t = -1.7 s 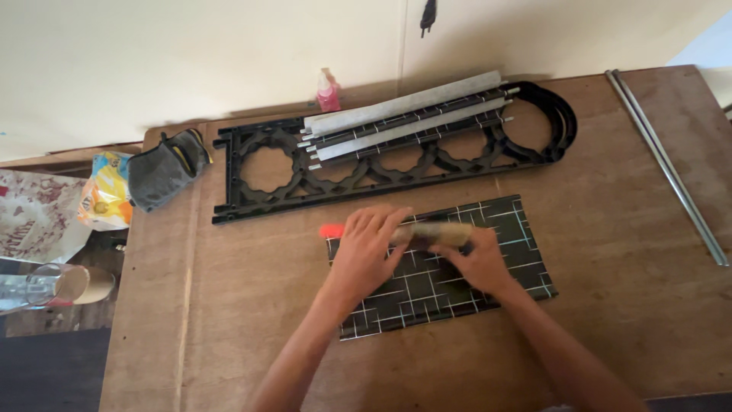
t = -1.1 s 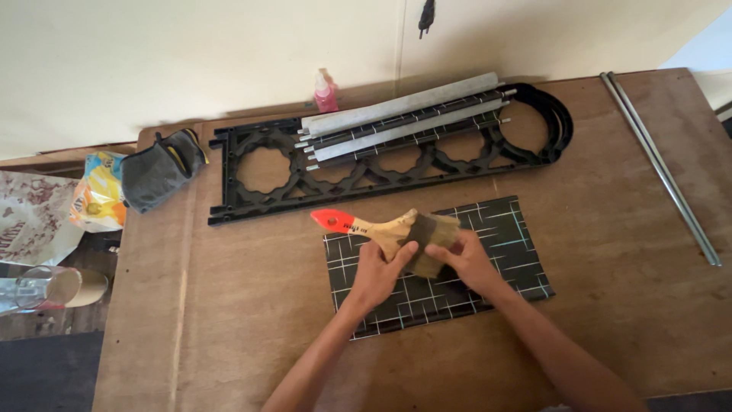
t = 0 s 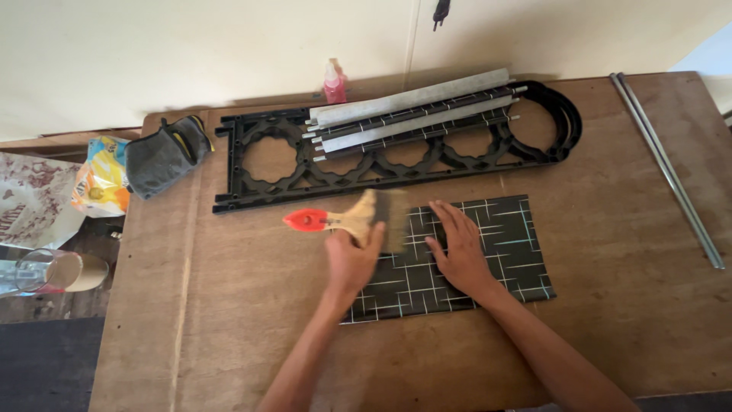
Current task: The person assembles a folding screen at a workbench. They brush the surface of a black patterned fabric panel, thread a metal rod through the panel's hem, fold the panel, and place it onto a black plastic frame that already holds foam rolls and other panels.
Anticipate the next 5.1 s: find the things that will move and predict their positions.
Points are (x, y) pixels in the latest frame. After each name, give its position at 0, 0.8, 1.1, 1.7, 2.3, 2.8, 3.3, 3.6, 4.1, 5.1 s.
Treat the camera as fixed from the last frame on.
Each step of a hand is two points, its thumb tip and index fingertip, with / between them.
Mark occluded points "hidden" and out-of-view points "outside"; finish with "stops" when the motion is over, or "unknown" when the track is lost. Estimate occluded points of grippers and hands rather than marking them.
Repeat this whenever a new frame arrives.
wooden paintbrush with red handle tip: (358, 220) (380, 226) (335, 219) (366, 221) (369, 230) (325, 219) (381, 234) (327, 221) (390, 227) (362, 226)
left hand: (380, 227)/(369, 243) (390, 233)/(380, 204) (351, 220)/(336, 192) (379, 226)/(368, 199) (380, 227)/(369, 205) (334, 222)/(321, 202) (393, 232)/(384, 207) (336, 219)/(327, 208) (388, 229)/(385, 208) (364, 226)/(357, 203)
right hand: (430, 239)/(433, 203) (440, 237)/(444, 196) (440, 238)/(443, 197) (443, 235)/(444, 195) (442, 232)/(442, 198) (443, 229)/(443, 195) (444, 227)/(444, 195) (444, 226)/(444, 195) (447, 231)/(449, 189) (445, 231)/(445, 194)

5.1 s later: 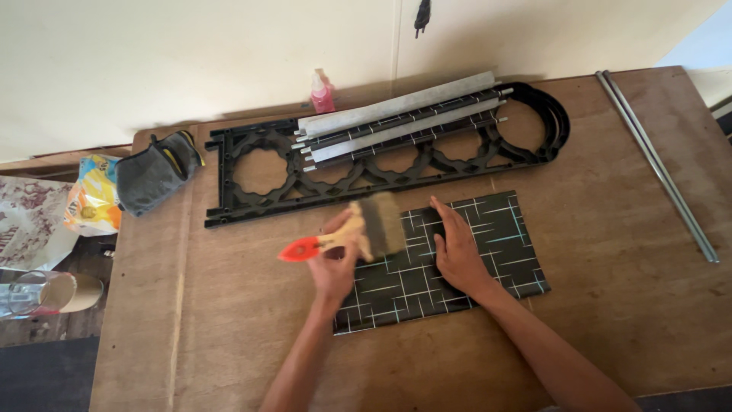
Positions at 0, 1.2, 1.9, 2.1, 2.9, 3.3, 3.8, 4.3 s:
wooden paintbrush with red handle tip: (353, 233) (341, 233) (315, 233) (315, 239) (355, 239) (340, 237) (374, 243) (313, 231)
left hand: (356, 233)/(348, 211) (342, 230)/(335, 208) (318, 235)/(310, 213) (320, 238)/(313, 218) (350, 237)/(347, 217) (342, 238)/(336, 217) (373, 244)/(370, 224) (319, 232)/(310, 213)

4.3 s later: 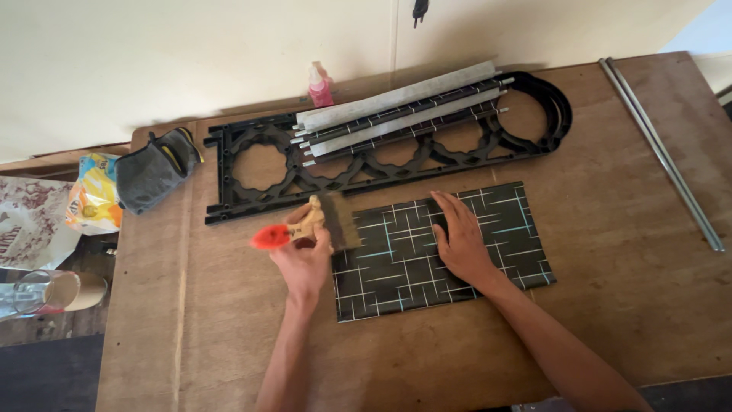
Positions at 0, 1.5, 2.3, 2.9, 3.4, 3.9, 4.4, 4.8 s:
wooden paintbrush with red handle tip: (315, 225) (393, 277) (381, 250) (377, 264) (379, 269) (376, 265) (367, 250) (356, 237)
black fabric panel with white line pattern: (438, 250) (438, 250) (446, 241) (451, 238) (454, 234) stops
left hand: (321, 227)/(311, 208) (387, 262)/(391, 251) (372, 244)/(374, 232) (367, 252)/(372, 242) (369, 260)/(374, 249) (368, 259)/(374, 247) (357, 245)/(361, 235) (351, 233)/(351, 223)
right hand: (436, 227)/(435, 192) (439, 225)/(434, 192) (444, 219)/(441, 189) (431, 230)/(429, 199) (435, 228)/(434, 197) (435, 228)/(433, 198) (418, 242)/(423, 204) (421, 240)/(424, 203)

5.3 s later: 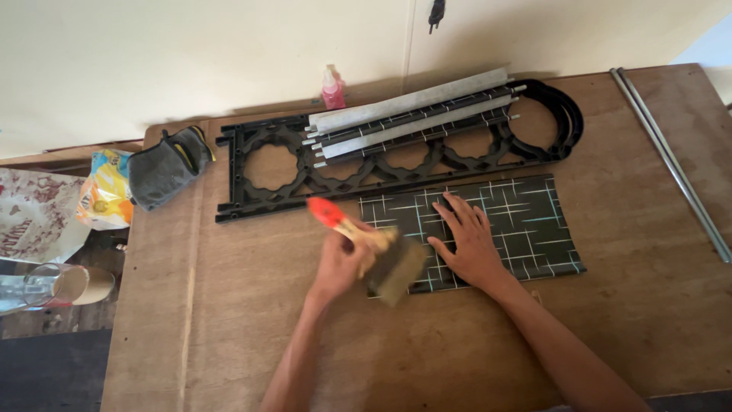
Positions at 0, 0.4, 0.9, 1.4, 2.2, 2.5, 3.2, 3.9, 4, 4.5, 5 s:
wooden paintbrush with red handle tip: (376, 250) (369, 259) (393, 252) (371, 244) (349, 237) (381, 248) (367, 241) (358, 240) (340, 235) (365, 238) (359, 235)
black fabric panel with white line pattern: (469, 235) (468, 233) (470, 235) (469, 235) (466, 237) (464, 239) (460, 243) (460, 244) (459, 244) (457, 245) (451, 253)
left hand: (367, 241)/(371, 231) (360, 251)/(366, 244) (390, 248)/(393, 236) (369, 236)/(369, 225) (358, 232)/(348, 216) (386, 240)/(381, 223) (372, 235)/(364, 222) (363, 233)/(355, 221) (344, 228)/(335, 216) (370, 232)/(362, 222) (362, 227)/(352, 215)

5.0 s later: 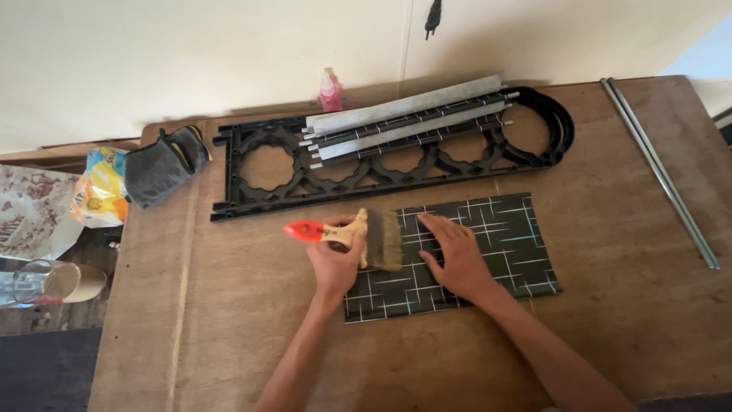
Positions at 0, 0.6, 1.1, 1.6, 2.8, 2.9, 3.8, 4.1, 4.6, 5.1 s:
wooden paintbrush with red handle tip: (356, 237) (360, 235) (344, 235) (359, 233) (308, 229) (331, 229) (398, 264) (410, 287) (380, 287) (378, 282)
left hand: (359, 229)/(350, 217) (366, 228)/(357, 217) (352, 226)/(340, 217) (359, 226)/(353, 216) (311, 217)/(307, 212) (328, 220)/(326, 212) (397, 254)/(398, 247) (407, 272)/(410, 267) (377, 273)/(385, 268) (373, 270)/(379, 266)
right hand: (423, 253)/(422, 214) (419, 257)/(421, 214) (430, 248)/(429, 210) (429, 248)/(429, 212) (430, 246)/(429, 212) (430, 245)/(428, 212) (448, 235)/(430, 211) (452, 231)/(433, 211) (427, 242)/(428, 215) (434, 237)/(436, 210)

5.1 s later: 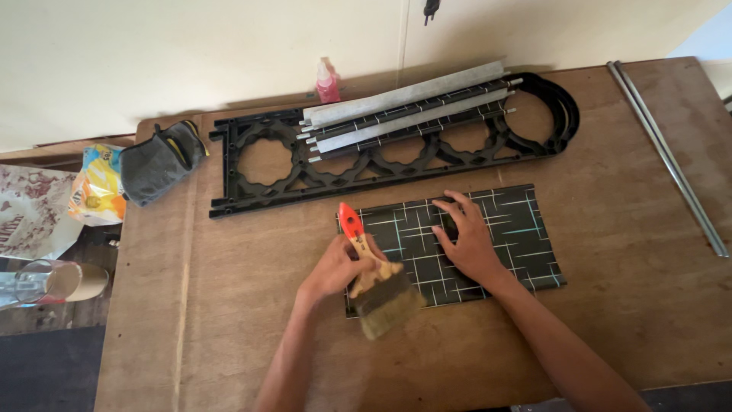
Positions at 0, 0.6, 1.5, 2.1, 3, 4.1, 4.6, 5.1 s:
wooden paintbrush with red handle tip: (377, 277) (362, 275) (381, 258) (347, 240) (331, 230) (369, 230) (480, 215) (550, 193)
black fabric panel with white line pattern: (447, 250) (454, 245) (451, 246) (449, 247) (432, 258) (417, 275) stops
left hand: (372, 265)/(379, 261) (359, 262)/(365, 256) (376, 249)/(379, 235) (343, 232)/(340, 219) (333, 222)/(324, 213) (378, 227)/(365, 213) (431, 224)/(427, 199) (420, 230)/(418, 217)
right hand: (434, 230)/(436, 203) (437, 229)/(444, 199) (435, 231)/(441, 201) (432, 232)/(439, 202) (425, 247)/(424, 216) (424, 262)/(432, 206) (464, 225)/(475, 200) (526, 195)/(545, 171)

